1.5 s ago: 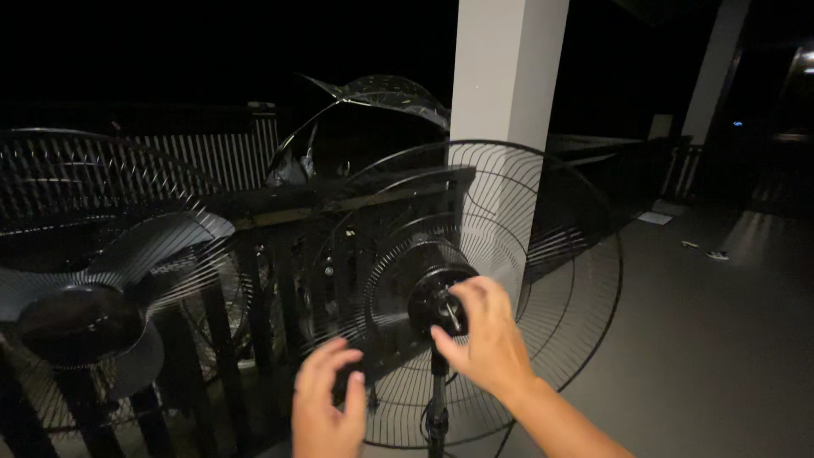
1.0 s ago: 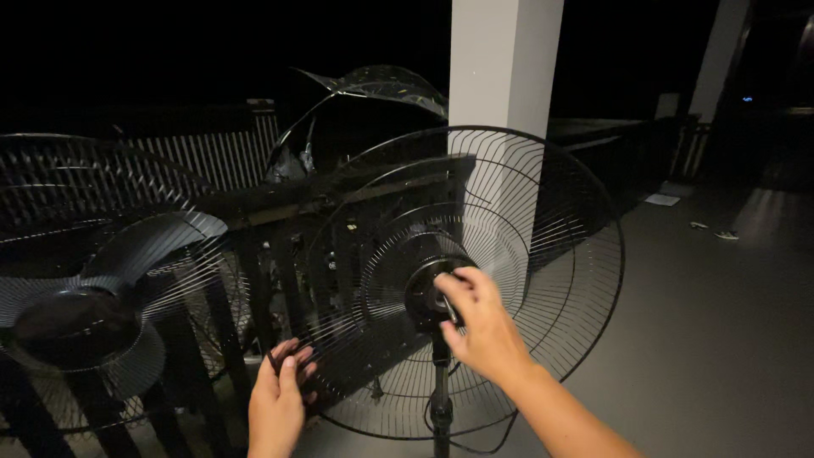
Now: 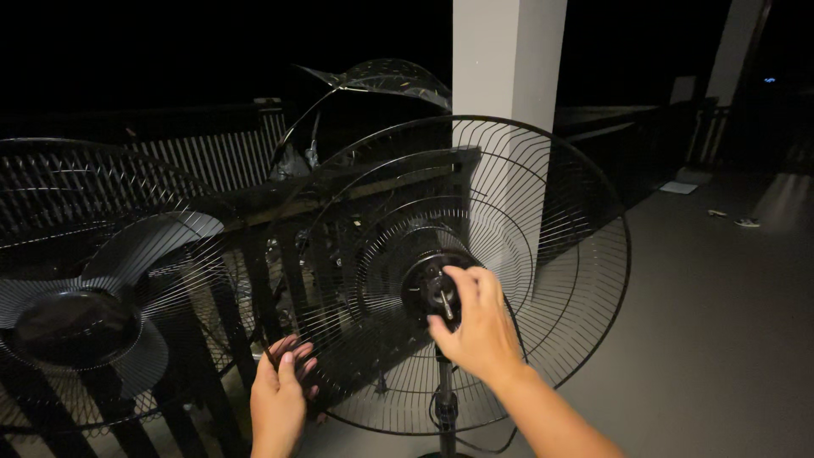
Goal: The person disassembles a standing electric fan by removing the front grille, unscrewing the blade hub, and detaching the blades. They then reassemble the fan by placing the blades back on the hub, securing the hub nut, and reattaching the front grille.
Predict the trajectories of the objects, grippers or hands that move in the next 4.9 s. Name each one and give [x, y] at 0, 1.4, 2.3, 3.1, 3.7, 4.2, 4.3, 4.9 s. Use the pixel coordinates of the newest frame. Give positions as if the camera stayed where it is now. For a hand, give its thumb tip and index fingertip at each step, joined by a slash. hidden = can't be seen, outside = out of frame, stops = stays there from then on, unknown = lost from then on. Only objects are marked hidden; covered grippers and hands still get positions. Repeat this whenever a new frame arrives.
right hand: [439, 316]/[450, 271] [434, 311]/[445, 272] [427, 308]/[443, 274] [423, 313]/[453, 272] [423, 304]/[452, 273] [420, 304]/[450, 271] [425, 311]/[439, 273] [427, 315]/[446, 271]

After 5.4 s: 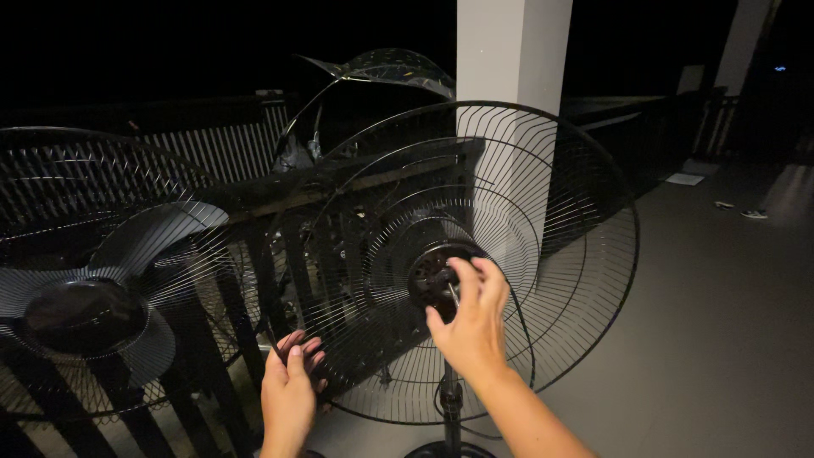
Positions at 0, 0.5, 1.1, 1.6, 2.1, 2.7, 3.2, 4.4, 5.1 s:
black plastic ring nut: [449, 286] [450, 286] [449, 286] [446, 287] [444, 288] [446, 287] [439, 289] [410, 314] outside
left hand: [294, 348]/[300, 333] [294, 348]/[300, 333] [293, 348]/[301, 335] [292, 349]/[300, 335] [291, 350]/[297, 337] [431, 343]/[414, 291] [431, 340]/[419, 289] [395, 319]/[393, 305] outside
right hand: [434, 308]/[454, 261] [430, 299]/[468, 259] [433, 300]/[455, 262] [431, 299]/[452, 262] [431, 303]/[441, 268] [435, 302]/[456, 262] [434, 300]/[447, 274] [454, 294]/[450, 288] outside

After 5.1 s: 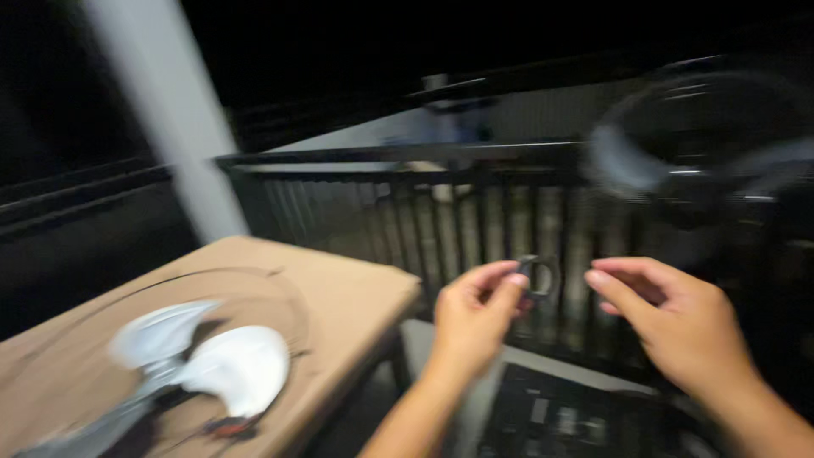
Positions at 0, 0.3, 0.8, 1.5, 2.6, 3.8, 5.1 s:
black wire rear fan grille: outside outside outside outside outside outside [484, 229]
black plastic ring nut: [537, 277] [183, 373] [177, 451] hidden hidden hidden hidden
left hand: [509, 284]/[509, 271] [191, 377]/[186, 367] [168, 447]/[162, 440] [337, 322]/[358, 305] outside outside [279, 291]/[291, 285]
right hand: [596, 285]/[595, 272] [457, 352]/[463, 343] [365, 383]/[377, 366] [415, 339]/[419, 312] unknown

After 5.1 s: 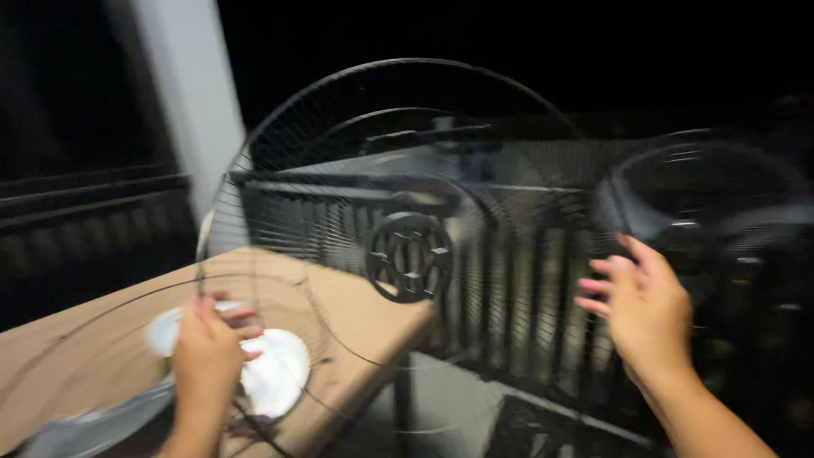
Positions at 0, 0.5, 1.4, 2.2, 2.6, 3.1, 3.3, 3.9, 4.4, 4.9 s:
black wire rear fan grille: [410, 257] [175, 342] [175, 383] hidden hidden hidden hidden hidden hidden hidden
left hand: [210, 307]/[225, 303] outside outside [613, 334]/[608, 302] [765, 305]/[761, 294] [722, 244]/[723, 234] [707, 231]/[709, 225] [744, 238]/[750, 230] outside [780, 263]/[779, 256]
right hand: [610, 265]/[621, 237] [330, 348]/[357, 294] [316, 358]/[346, 320] [644, 346]/[652, 323] outside outside outside outside outside outside

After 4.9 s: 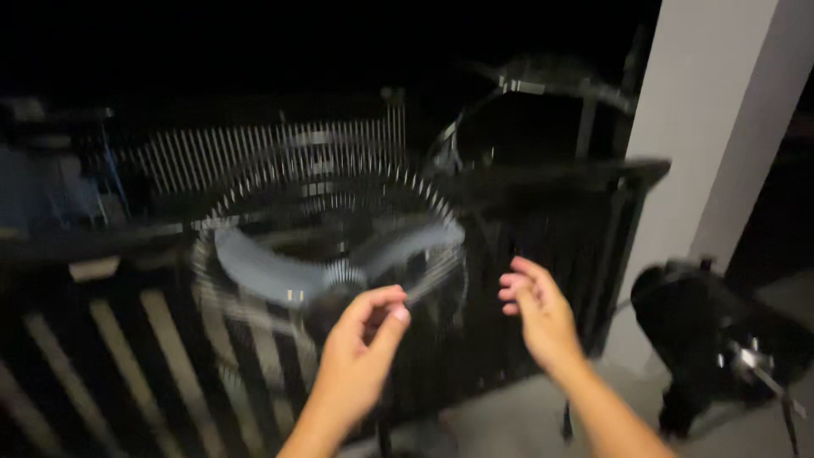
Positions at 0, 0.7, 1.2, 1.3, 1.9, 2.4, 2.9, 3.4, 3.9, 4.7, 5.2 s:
black front fan grille with round badge: [338, 316] [338, 316] [372, 315] [373, 315] [375, 313] [356, 322] [359, 322] [370, 308] [384, 313] [348, 326] [335, 331]
left hand: [400, 321]/[400, 305] [396, 416]/[401, 404] [384, 416]/[392, 406] [384, 417]/[392, 406] [436, 420]/[419, 399] [470, 410]/[454, 384] [476, 413]/[458, 387] [375, 419]/[374, 407] [275, 391]/[300, 387] [289, 388]/[311, 382] [299, 393]/[306, 389]
right hand: [511, 289]/[508, 267] [440, 403]/[452, 373] [446, 392]/[441, 374] [459, 384]/[457, 363] [470, 372]/[469, 352] [467, 373]/[464, 362] [469, 378]/[471, 376] [428, 415]/[447, 390] [347, 422]/[361, 411] [334, 401]/[322, 396] [341, 403]/[332, 399]

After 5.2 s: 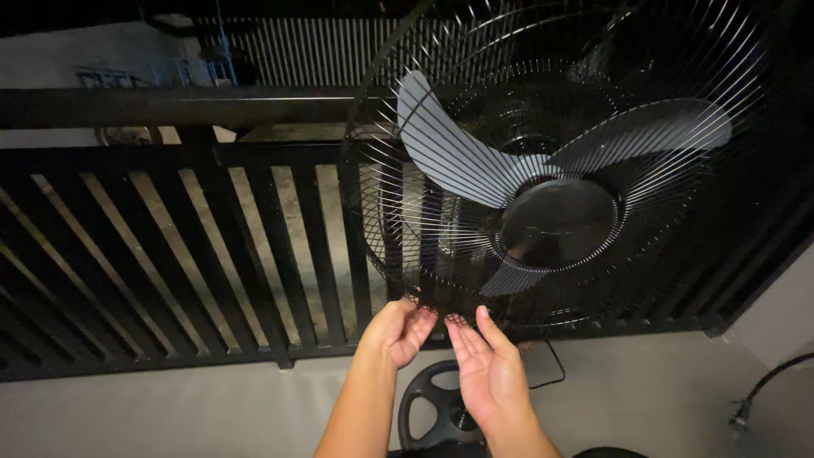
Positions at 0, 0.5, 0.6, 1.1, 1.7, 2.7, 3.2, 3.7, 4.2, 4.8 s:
black front fan grille with round badge: [558, 224] [557, 204] [557, 204] [557, 204] [557, 204] [557, 204] [638, 175] [619, 203] [583, 209] [579, 206]
left hand: [417, 293]/[424, 291] [325, 204]/[358, 220] [327, 188]/[360, 208] [322, 174]/[350, 175] [351, 150]/[379, 164] [384, 102]/[374, 97] [561, 24]/outside [557, 55]/outside [439, 213]/[374, 200] [457, 217]/[359, 199]
right hand: [485, 312]/[468, 306] [471, 298]/[456, 306] [452, 294]/[435, 305] [409, 251]/[388, 247] [453, 203]/[395, 226] [457, 173]/[453, 199] [628, 52]/[618, 79] [713, 41]/outside [734, 196]/[784, 193] [678, 230]/[745, 201]

